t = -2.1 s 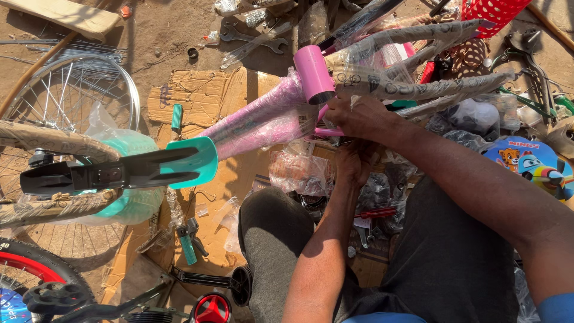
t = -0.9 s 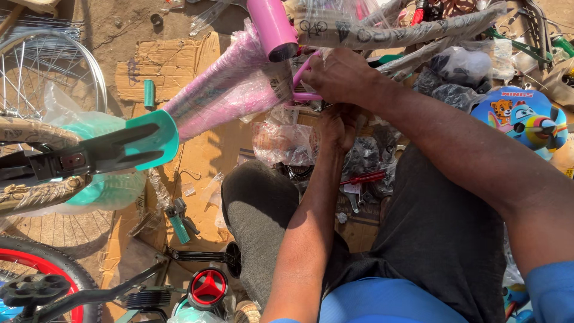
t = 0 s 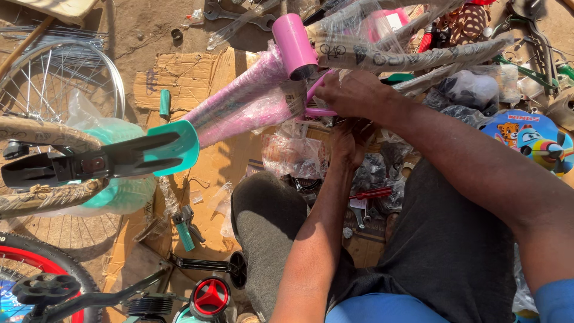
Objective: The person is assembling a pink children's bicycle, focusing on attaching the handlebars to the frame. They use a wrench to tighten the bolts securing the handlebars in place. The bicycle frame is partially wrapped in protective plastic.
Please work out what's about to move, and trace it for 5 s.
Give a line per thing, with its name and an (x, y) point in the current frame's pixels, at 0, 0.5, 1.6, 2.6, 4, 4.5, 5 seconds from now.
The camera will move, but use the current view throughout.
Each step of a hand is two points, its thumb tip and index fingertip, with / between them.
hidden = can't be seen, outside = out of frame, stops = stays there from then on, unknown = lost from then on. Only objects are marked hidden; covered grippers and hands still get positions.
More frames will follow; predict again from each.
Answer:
pink bicycle frame in protective wrap: (298, 65) (303, 62) (297, 51) (300, 63) (295, 125) (302, 134) (304, 139)
small silver socket wrench: hidden hidden hidden (307, 198) (348, 144) (348, 140) (343, 144)
left hand: (353, 113)/(360, 108) (354, 114)/(360, 107) (344, 134)/(349, 123) (284, 141)/(289, 139) (358, 83)/(369, 84) (350, 96)/(356, 94) (350, 103)/(352, 99)
right hand: (333, 94)/(320, 84) (333, 91)/(331, 83) (330, 91)/(325, 87) (332, 190)/(331, 185) (344, 135)/(343, 142) (349, 133)/(347, 143) (311, 134)/(307, 137)

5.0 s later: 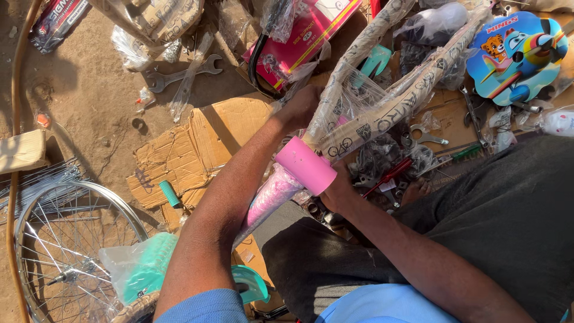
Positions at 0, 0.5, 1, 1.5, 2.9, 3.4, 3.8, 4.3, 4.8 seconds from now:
small silver socket wrench: (349, 156) (345, 159) (344, 159) (343, 158) (344, 159) (343, 168) (347, 163) (352, 157) (353, 157)
left hand: (334, 111)/(332, 103) (333, 99)/(339, 102) (332, 109)/(333, 105) (329, 107)/(333, 103) (330, 88)/(341, 93) (330, 112)/(332, 106) (332, 110)/(335, 103) (331, 110)/(330, 106) (329, 108)/(329, 104)
right hand: (312, 159)/(308, 161) (344, 154)/(350, 162) (326, 161)/(328, 169) (346, 152)/(342, 159) (346, 157)/(348, 168) (340, 160)/(344, 171) (319, 157)/(314, 167) (349, 156)/(360, 170) (336, 165)/(345, 179)

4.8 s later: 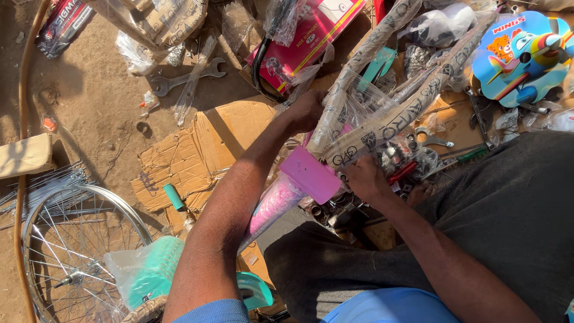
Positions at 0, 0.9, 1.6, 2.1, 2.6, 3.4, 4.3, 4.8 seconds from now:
small silver socket wrench: (357, 161) (358, 161) (344, 170) (356, 160) (354, 159) (343, 173) (350, 170) (353, 168)
left hand: (334, 111)/(333, 106) (332, 119)/(324, 114) (336, 110)/(324, 116) (334, 115)/(326, 116) (332, 109)/(328, 110) (335, 115)/(336, 108) stops
right hand: (340, 169)/(349, 184) (354, 162)/(364, 177) (341, 161)/(342, 168) (356, 158)/(360, 171) (355, 158)/(363, 173) (340, 176)/(339, 186) (342, 158)/(338, 163) (351, 163)/(363, 178)

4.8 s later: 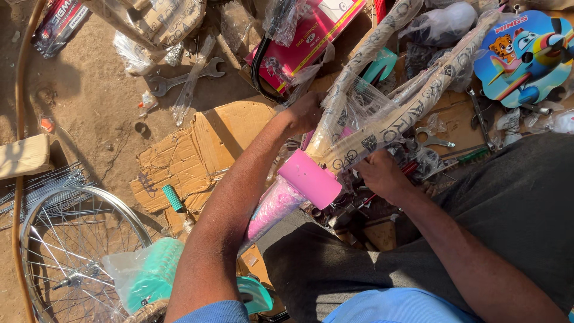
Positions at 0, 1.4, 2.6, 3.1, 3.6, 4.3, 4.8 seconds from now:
left hand: (336, 116)/(338, 109) (336, 115)/(338, 107) (332, 123)/(333, 107) (338, 115)/(325, 119) stops
right hand: (352, 163)/(364, 178) (316, 165)/(312, 175) (315, 176)/(318, 188) (350, 163)/(366, 177) (354, 171)/(353, 178) (383, 149)/(388, 163) (360, 167)/(357, 168)

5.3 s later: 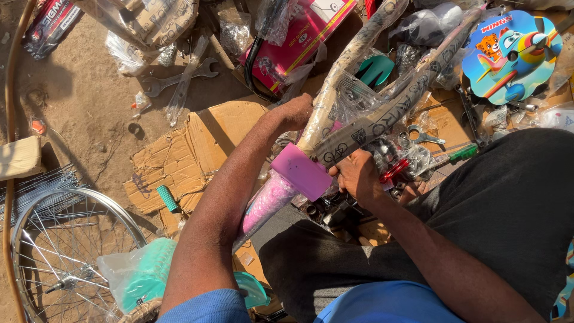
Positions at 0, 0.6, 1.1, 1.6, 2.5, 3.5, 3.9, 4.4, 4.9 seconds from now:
left hand: (320, 120)/(312, 122) (317, 120)/(309, 120) (315, 124)/(321, 118) (320, 121)/(321, 115) (323, 119)/(325, 108) (318, 123)/(318, 116) (320, 121)/(321, 111) stops
right hand: (340, 163)/(339, 167) (332, 178)/(331, 187) (319, 180)/(322, 193) (346, 177)/(342, 175) (305, 168)/(298, 172) (329, 171)/(328, 180) (309, 172)/(305, 185) (336, 164)/(343, 175) (311, 170)/(306, 176)

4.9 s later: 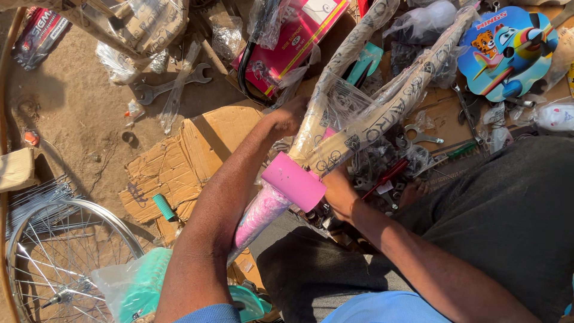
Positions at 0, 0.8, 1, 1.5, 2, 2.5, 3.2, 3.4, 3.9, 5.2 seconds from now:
pink bicycle frame in protective wrap: (295, 180) (296, 180) (297, 180) (289, 180) (264, 161) (270, 166) (286, 189) (284, 186) (288, 190) (289, 183)
small silver socket wrench: hidden hidden (329, 176) (332, 164) (334, 151) (340, 150) hidden hidden hidden (345, 168)
left hand: (321, 121)/(322, 111) (322, 123)/(322, 112) (322, 121)/(320, 112) (319, 125)/(322, 106) (306, 112)/(307, 100) (305, 111)/(306, 106) (322, 103)/(328, 102) (320, 103)/(326, 101) (319, 95)/(325, 103) (324, 102)/(326, 101)
right hand: (312, 172)/(308, 179) (309, 182)/(303, 190) (328, 176)/(327, 186) (309, 168)/(302, 171) (337, 159)/(344, 167) (337, 148)/(331, 150) (332, 170)/(329, 177) (329, 168)/(329, 180) (296, 175)/(283, 179) (336, 169)/(346, 175)

